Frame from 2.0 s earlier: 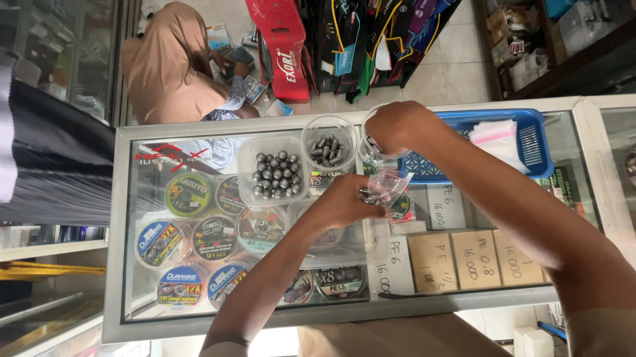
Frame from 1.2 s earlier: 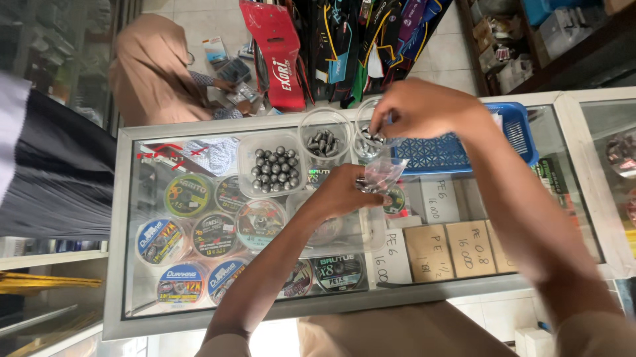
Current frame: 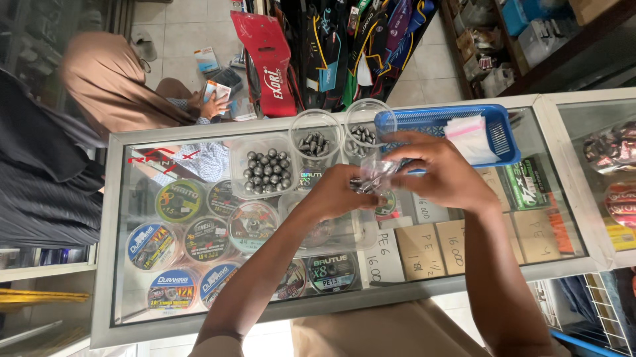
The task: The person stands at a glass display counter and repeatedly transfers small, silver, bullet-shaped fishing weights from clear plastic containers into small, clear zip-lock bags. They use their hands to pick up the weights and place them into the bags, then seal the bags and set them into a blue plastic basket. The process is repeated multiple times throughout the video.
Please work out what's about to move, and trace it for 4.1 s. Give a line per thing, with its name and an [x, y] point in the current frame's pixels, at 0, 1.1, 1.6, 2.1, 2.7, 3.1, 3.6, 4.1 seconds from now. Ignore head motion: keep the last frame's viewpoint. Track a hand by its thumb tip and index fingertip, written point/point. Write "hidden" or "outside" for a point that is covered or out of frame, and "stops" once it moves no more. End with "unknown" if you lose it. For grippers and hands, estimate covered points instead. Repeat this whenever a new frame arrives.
small clear zip-lock bag: [378, 176] [449, 171] [450, 169] [443, 172] [446, 173] [450, 174] [454, 176] [455, 178]
left hand: [380, 200]/[379, 184] [465, 193]/[454, 181] [464, 193]/[452, 177] [458, 193]/[446, 175] [462, 192]/[452, 176] [463, 196]/[455, 179] stops
right hand: [394, 184]/[379, 162] [466, 167]/[461, 127] [463, 158]/[460, 130] [465, 160]/[461, 137] [463, 158]/[466, 138] [464, 162]/[468, 134] stops

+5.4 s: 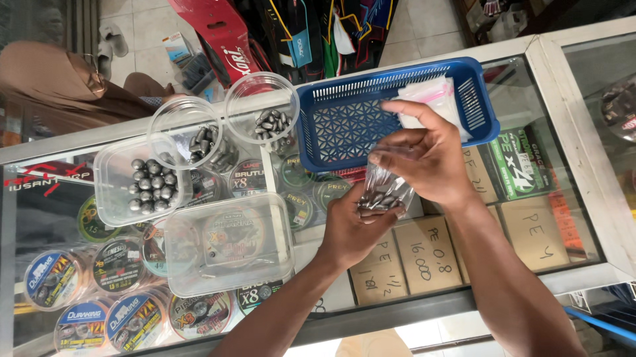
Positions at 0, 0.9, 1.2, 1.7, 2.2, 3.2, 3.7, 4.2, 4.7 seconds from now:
small clear zip-lock bag: [386, 182] [369, 174] [363, 175] [354, 94] [321, 80] [318, 84] stops
left hand: [400, 212]/[390, 186] [374, 186]/[372, 175] [346, 181]/[361, 175] [363, 198]/[346, 169] [368, 192]/[346, 155] [377, 200]/[360, 165] [373, 202]/[359, 169] [376, 202]/[367, 179] [382, 204]/[375, 190]
right hand: [371, 161]/[381, 103] [381, 182]/[378, 100] [372, 174]/[368, 111] [363, 88]/[359, 78] [317, 57]/[320, 56] [417, 133]/[424, 120] [420, 135]/[427, 121] [426, 136]/[432, 120] [436, 127]/[433, 127]

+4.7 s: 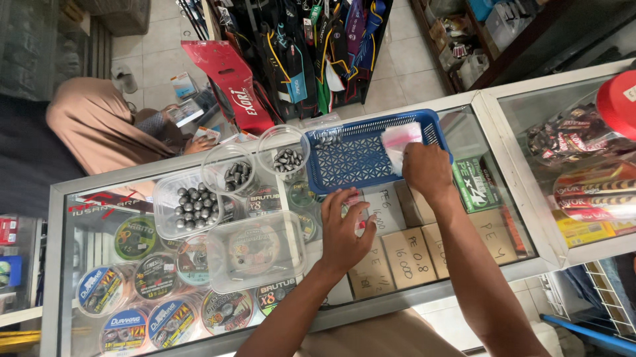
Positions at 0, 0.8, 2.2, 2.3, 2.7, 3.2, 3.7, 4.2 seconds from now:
small clear zip-lock bag: [358, 210] [373, 203] [324, 209] [322, 210] [320, 213] [324, 217] [316, 211] [326, 201]
left hand: [373, 216]/[367, 207] [391, 202]/[387, 194] [297, 213]/[297, 198] [299, 215]/[291, 199] [317, 221]/[303, 212] [314, 227]/[305, 215] [298, 220]/[296, 215] [295, 216]/[297, 216]
right hand: [409, 161]/[408, 161] [417, 154]/[412, 151] [330, 226]/[325, 233] [325, 235]/[323, 227] [309, 225]/[312, 208] [319, 221]/[315, 203] [316, 214]/[319, 207] [314, 211]/[307, 217]

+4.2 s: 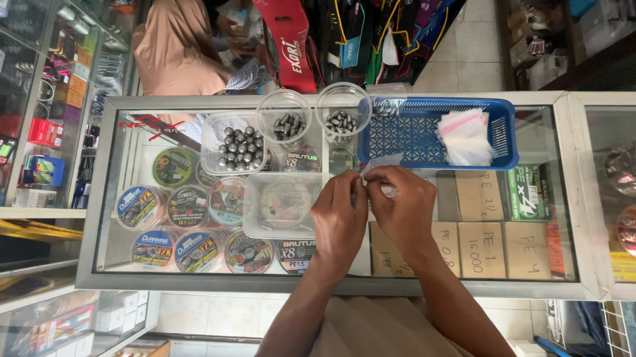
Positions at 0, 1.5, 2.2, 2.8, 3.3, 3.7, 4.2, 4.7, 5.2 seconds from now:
small clear zip-lock bag: [379, 171] [366, 192] [351, 191] [314, 179] [307, 178] [315, 182] [319, 180] [323, 165] [327, 167]
left hand: [353, 177]/[357, 176] [379, 194]/[364, 153] [357, 196]/[348, 164] [334, 183]/[313, 161] [336, 181]/[302, 162] [344, 186]/[309, 165] [354, 187]/[316, 162] [350, 168]/[315, 144] [352, 171]/[322, 151]
right hand: [373, 176]/[366, 180] [369, 204]/[360, 194] [348, 207]/[355, 210] [320, 196]/[319, 194] [338, 126]/[336, 122] [342, 129]/[344, 124] [341, 118]/[343, 120] [339, 158]/[317, 148] [330, 163]/[312, 160]

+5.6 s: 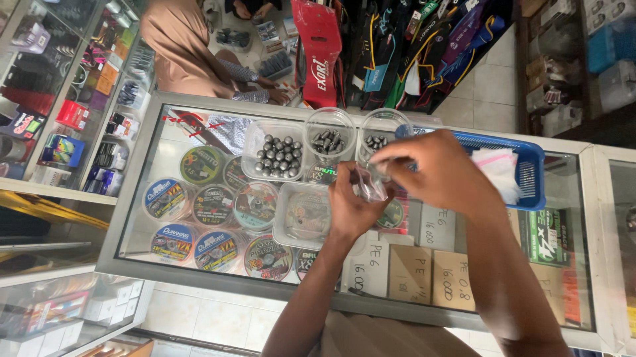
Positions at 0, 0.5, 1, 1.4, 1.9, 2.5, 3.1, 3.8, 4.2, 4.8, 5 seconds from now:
small clear zip-lock bag: [370, 184] [371, 194] [370, 193] [371, 193] [369, 192] [371, 192] [373, 193] [357, 187] stops
silver bullet-shaped fishing weights: hidden hidden hidden hidden [382, 160] [379, 198] hidden hidden hidden hidden hidden
left hand: [393, 188]/[363, 176] [397, 194]/[363, 180] [396, 192]/[365, 180] [399, 196]/[365, 181] [397, 195]/[362, 178] [389, 198]/[365, 178] [396, 199]/[367, 179] [380, 198]/[349, 180] stops
right hand: [390, 168]/[372, 168] [381, 148]/[373, 151] [380, 148]/[381, 156] [381, 147]/[379, 155] [393, 158]/[379, 155] [387, 191]/[375, 190] [390, 188]/[388, 201] [399, 140]/[386, 139] [374, 150]/[369, 158] [382, 146]/[380, 155] [383, 149]/[381, 159]

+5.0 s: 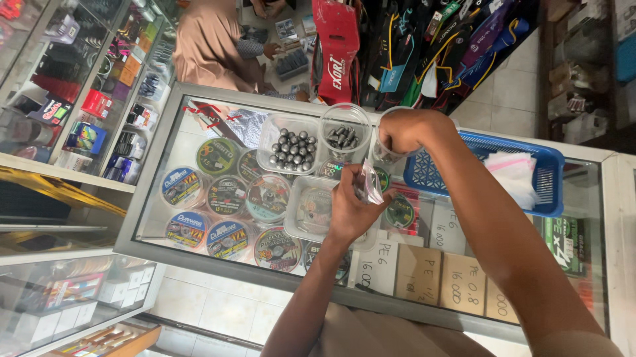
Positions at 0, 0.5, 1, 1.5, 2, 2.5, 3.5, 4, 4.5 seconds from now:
small clear zip-lock bag: [370, 183] [381, 178] [399, 180] [412, 173] [385, 171] [375, 165] [370, 175] [382, 179] [396, 180]
clear plastic cup of small silver weights: [387, 145] [387, 145] [387, 145] [387, 145] [402, 131] [399, 136] stops
silver bullet-shaped fishing weights: hidden [401, 155] [415, 172] hidden hidden hidden hidden hidden hidden
silver bullet-shaped fishing weights: hidden hidden hidden hidden hidden hidden hidden [388, 153] [410, 174]
left hand: [394, 196]/[364, 175] [403, 195]/[379, 160] [421, 189]/[401, 160] [431, 181]/[418, 162] [407, 182]/[388, 165] [400, 174]/[380, 161] [398, 179]/[375, 170] [405, 186]/[382, 172] [417, 187]/[392, 175]
right hand: [398, 144]/[396, 155] [413, 159]/[403, 140] [420, 178]/[425, 161] [435, 172]/[421, 154] [418, 153]/[412, 147] [417, 159]/[410, 156] [394, 157]/[391, 159] [395, 153]/[388, 157] [411, 177]/[412, 166]

